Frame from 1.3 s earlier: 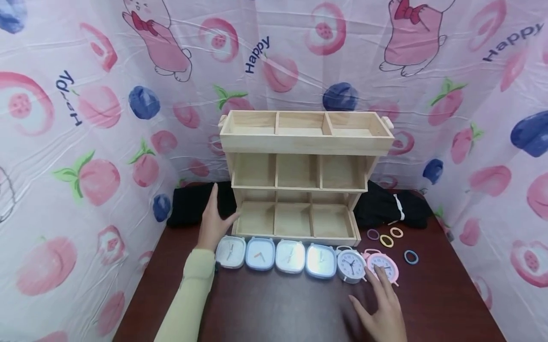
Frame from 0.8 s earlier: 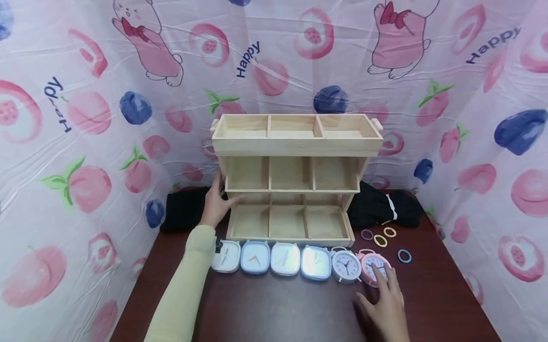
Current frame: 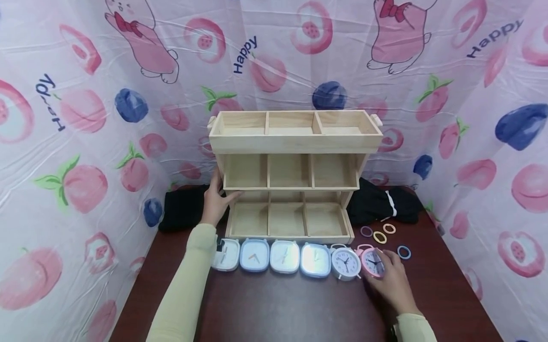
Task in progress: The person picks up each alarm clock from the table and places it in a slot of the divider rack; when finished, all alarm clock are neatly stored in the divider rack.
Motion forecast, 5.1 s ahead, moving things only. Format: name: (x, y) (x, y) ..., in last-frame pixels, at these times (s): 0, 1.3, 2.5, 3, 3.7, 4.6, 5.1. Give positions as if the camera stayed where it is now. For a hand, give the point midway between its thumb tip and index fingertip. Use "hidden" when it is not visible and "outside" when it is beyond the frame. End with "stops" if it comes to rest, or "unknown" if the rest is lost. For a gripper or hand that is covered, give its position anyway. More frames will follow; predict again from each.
pink round twin-bell alarm clock: (373, 263) (333, 216) (326, 224) stops
white round twin-bell alarm clock: (346, 263) (346, 263) (344, 263) (344, 265) (349, 282) (311, 230) (284, 219)
right hand: (375, 263) (338, 220) (344, 255) (345, 267) (351, 284) (316, 233) (286, 220)

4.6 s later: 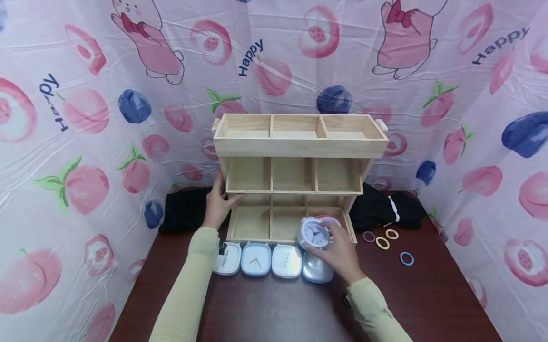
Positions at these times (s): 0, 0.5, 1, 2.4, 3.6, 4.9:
white round twin-bell alarm clock: (314, 234) (287, 222) (289, 228) stops
blue square alarm clock: (318, 267) (318, 267) (318, 267) (326, 280) (267, 231) (252, 227)
right hand: (319, 237) (289, 224) (291, 232) (327, 284) (274, 238) (270, 240)

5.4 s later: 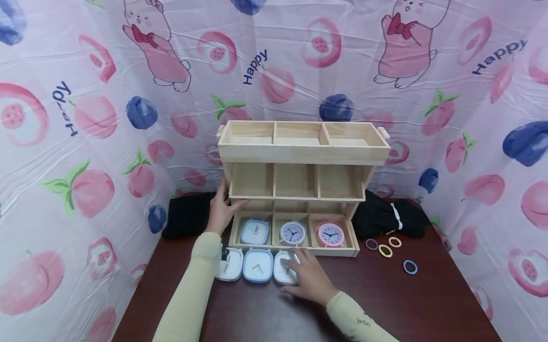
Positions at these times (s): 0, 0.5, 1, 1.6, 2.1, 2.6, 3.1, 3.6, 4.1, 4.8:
white square alarm clock: (288, 268) (296, 275) (306, 281) (336, 206) (342, 178) stops
blue square alarm clock with orange hands: (258, 266) (258, 266) (258, 266) (258, 266) (258, 266) (258, 266) (258, 266) (258, 266) (257, 267) (274, 280)
right hand: (285, 275) (297, 279) (309, 285) (341, 215) (345, 180) (338, 185) (337, 189) (280, 246) (258, 269) (281, 280)

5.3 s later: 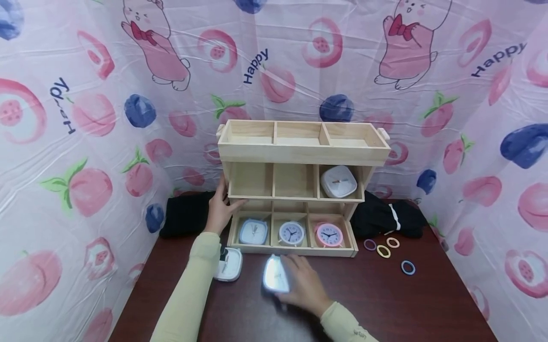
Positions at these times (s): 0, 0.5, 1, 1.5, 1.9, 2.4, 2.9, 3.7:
blue square alarm clock with orange hands: (277, 276) (292, 208) (295, 178) stops
white square alarm clock: (228, 265) (228, 265) (228, 265) (228, 265) (228, 265) (228, 265) (227, 265) (247, 274)
right hand: (283, 274) (296, 218) (296, 184) (294, 187) (292, 189) (247, 254) (231, 270) (254, 276)

